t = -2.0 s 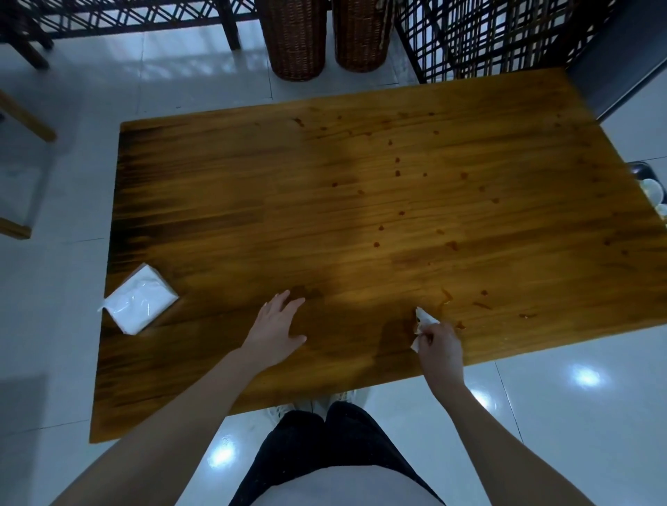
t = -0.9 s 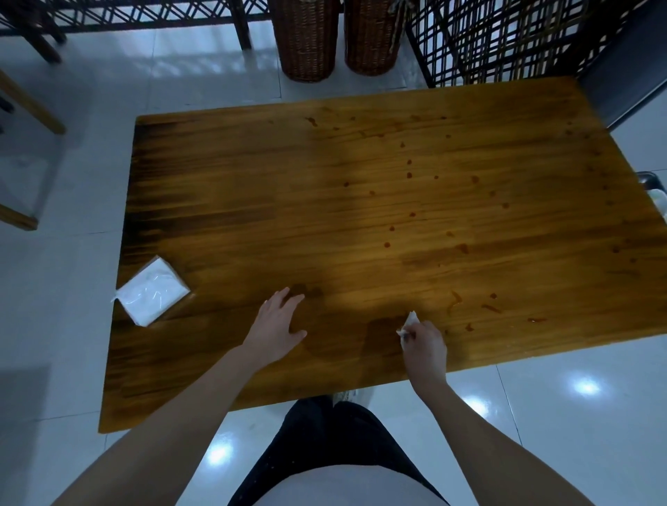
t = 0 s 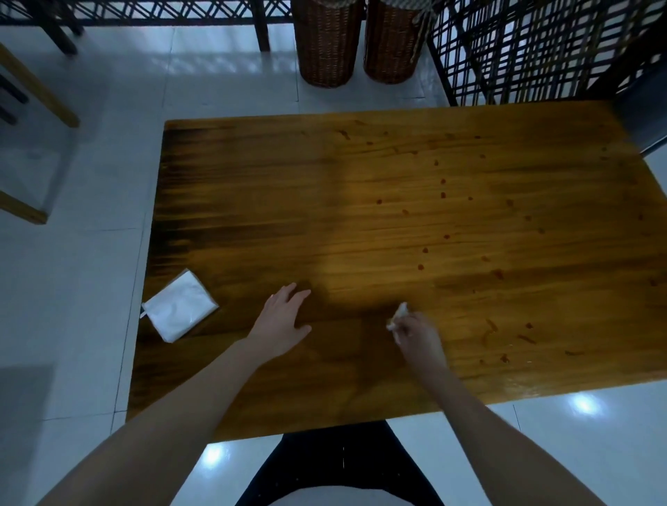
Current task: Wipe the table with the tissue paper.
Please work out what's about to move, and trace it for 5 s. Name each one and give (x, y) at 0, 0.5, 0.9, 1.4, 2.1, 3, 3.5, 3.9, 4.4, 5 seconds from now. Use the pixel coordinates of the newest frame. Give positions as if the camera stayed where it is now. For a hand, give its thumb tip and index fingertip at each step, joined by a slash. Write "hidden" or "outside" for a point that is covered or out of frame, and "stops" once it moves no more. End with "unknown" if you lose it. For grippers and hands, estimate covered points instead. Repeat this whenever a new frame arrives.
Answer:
white tissue paper: (398, 316) (395, 288) (422, 245) (448, 235) (419, 215) (371, 199) (366, 189) (350, 140) (336, 141) (303, 136)
left hand: (309, 324)/(307, 285) (330, 291)/(324, 254) (338, 269)/(331, 235) (339, 253)/(331, 221) (327, 245)/(317, 202) (315, 210)/(310, 171) (311, 191)/(305, 154) (305, 191)/(303, 155) (283, 197)/(294, 158) (280, 202)/(279, 159)
right hand: (398, 327)/(391, 323) (396, 289)/(390, 288) (426, 244)/(419, 242) (450, 242)/(443, 239) (421, 220)/(415, 216) (374, 201)/(368, 204) (370, 193)/(364, 193) (358, 139)/(354, 147) (339, 138)/(334, 140) (308, 136)/(302, 131)

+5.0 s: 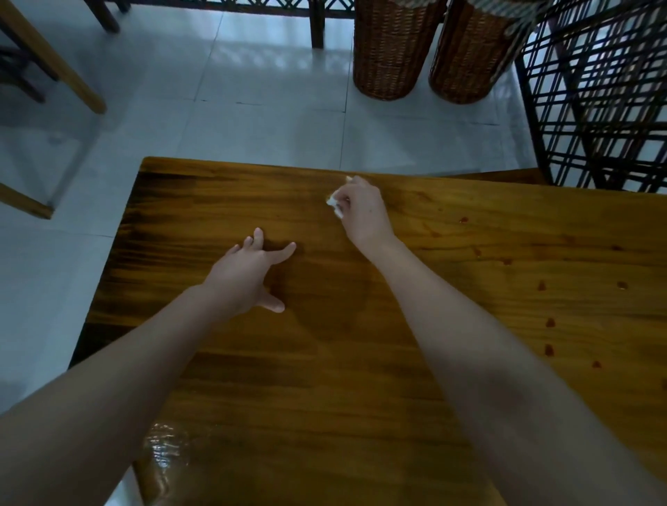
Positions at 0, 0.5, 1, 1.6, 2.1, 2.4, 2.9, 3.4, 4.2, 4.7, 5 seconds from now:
white tissue paper: (336, 203) (343, 226) (443, 233) (491, 223) (473, 225) (491, 241) (518, 258) (453, 277) (523, 327) (520, 350) (512, 361)
left hand: (281, 307)/(292, 236) (280, 306)/(292, 236) (280, 306)/(290, 234) (368, 331)/(388, 261) (368, 328)/(386, 260) (366, 329)/(386, 260) (366, 328)/(387, 259) (365, 329)/(386, 260) (364, 325)/(386, 260) (405, 369)/(430, 298) (414, 389)/(429, 317)
right hand: (343, 205)/(335, 195) (351, 234)/(342, 225) (450, 237)/(439, 233) (502, 225)/(492, 221) (483, 231)/(470, 241) (498, 252)/(484, 250) (529, 270)/(514, 272) (460, 292)/(448, 287) (524, 346)/(514, 335) (524, 370)/(526, 337) (524, 369)/(513, 349)

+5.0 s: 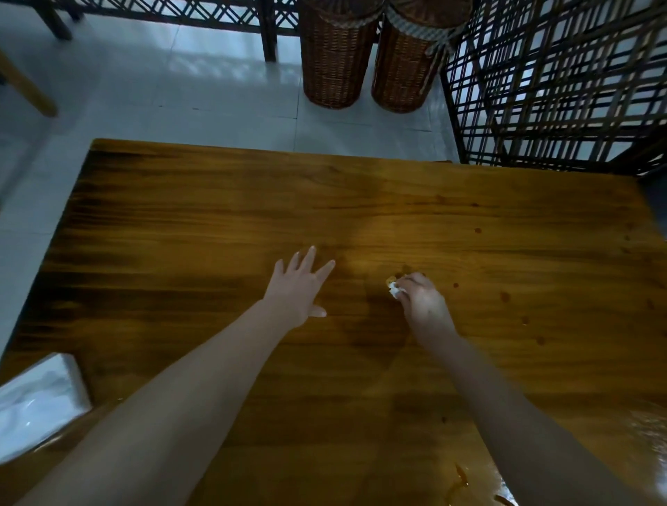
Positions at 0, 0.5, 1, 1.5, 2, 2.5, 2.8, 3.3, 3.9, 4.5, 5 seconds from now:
white tissue paper: (396, 286) (432, 269) (413, 302) (428, 274) (463, 273) (424, 350) (442, 330) (412, 405) (456, 392) (447, 435) (477, 392)
left hand: (322, 310)/(332, 255) (320, 331)/(343, 278) (322, 329)/(341, 279) (324, 325)/(342, 278) (326, 323)/(343, 278) (346, 343)/(350, 292) (358, 370)/(364, 319) (353, 420)/(359, 365) (348, 461)/(354, 404) (350, 482)/(354, 430) (344, 471)/(352, 426)
right hand: (403, 290)/(398, 278) (442, 273)/(435, 269) (419, 309)/(414, 302) (437, 277)/(431, 270) (472, 277)/(467, 273) (431, 363)/(425, 350) (452, 336)/(443, 328) (421, 418)/(413, 406) (471, 405)/(459, 389) (462, 447)/(449, 433) (490, 404)/(478, 389)

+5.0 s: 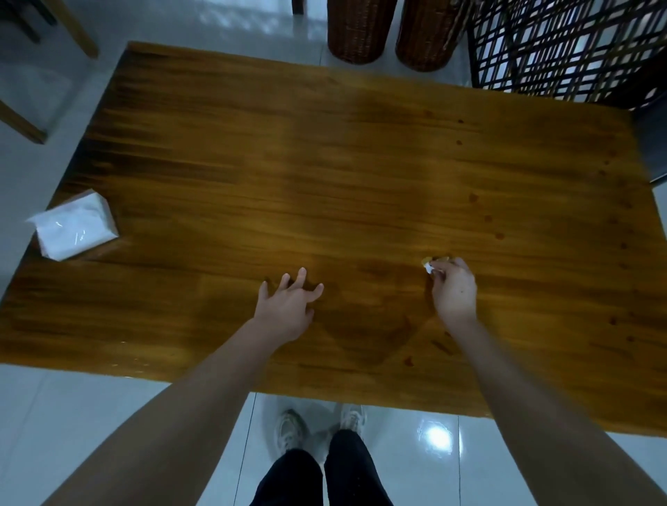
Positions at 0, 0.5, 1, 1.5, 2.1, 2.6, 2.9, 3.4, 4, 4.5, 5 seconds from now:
white tissue paper: (431, 265) (396, 327) (378, 362) (379, 300) (407, 325) (524, 390) (662, 454) outside outside outside outside
left hand: (310, 307)/(322, 280) (306, 308)/(322, 280) (302, 306)/(322, 281) (303, 306)/(323, 280) (309, 307)/(321, 278) (377, 349)/(388, 301) (498, 400)/(510, 349) outside outside outside outside
right hand: (441, 273)/(433, 264) (402, 340)/(395, 328) (386, 375)/(376, 363) (384, 306)/(382, 293) (418, 334)/(411, 322) (539, 408)/(531, 391) outside outside outside outside outside

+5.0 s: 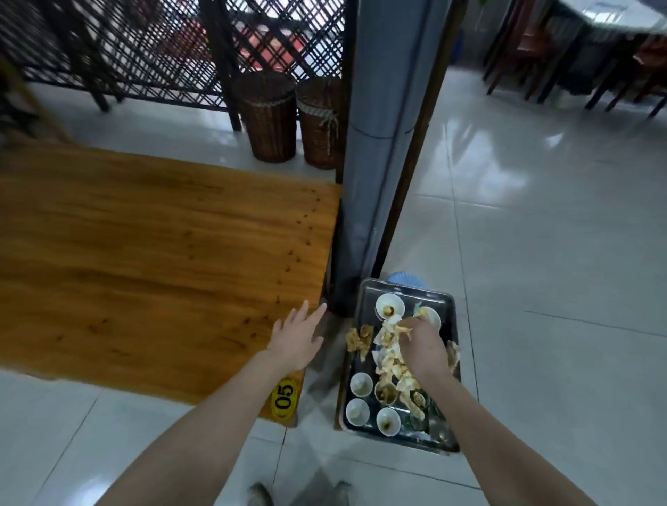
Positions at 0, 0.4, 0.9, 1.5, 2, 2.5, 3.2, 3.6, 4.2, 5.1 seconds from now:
left hand: (320, 333)/(323, 299) (213, 341)/(212, 305) outside outside outside outside outside outside outside outside
right hand: (406, 333)/(398, 322) (303, 317)/(297, 301) (87, 347)/(86, 308) outside outside outside outside outside outside outside

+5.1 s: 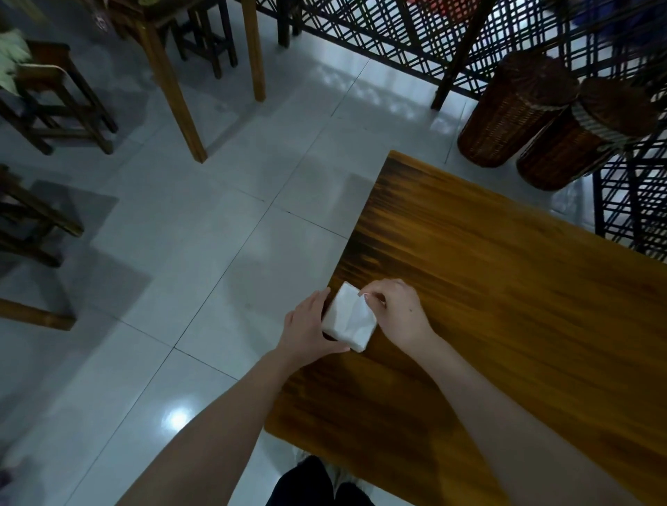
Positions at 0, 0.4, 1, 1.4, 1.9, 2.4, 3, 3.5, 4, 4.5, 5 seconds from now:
plastic-wrapped tissue pack: (350, 317) (360, 315) (361, 315) (365, 312) (354, 312) stops
white tissue paper: hidden hidden (411, 283) (469, 303) (554, 403) (644, 501) (620, 490) (602, 480) (594, 497) outside outside
left hand: (352, 344)/(328, 290) (359, 346)/(338, 292) (352, 332)/(342, 289) (369, 334)/(361, 277) (451, 393)/(450, 332) (531, 457)/(535, 395) (543, 446)/(548, 385) (530, 426)/(535, 370) (567, 456)/(556, 394) (617, 504)/(590, 445) outside/(598, 467)
right hand: (366, 291)/(357, 291) (373, 292)/(368, 289) (432, 267)/(424, 264) (503, 291)/(499, 294) (612, 411)/(607, 404) outside (637, 489)/(627, 485) (600, 486)/(606, 457) outside/(585, 483) outside outside

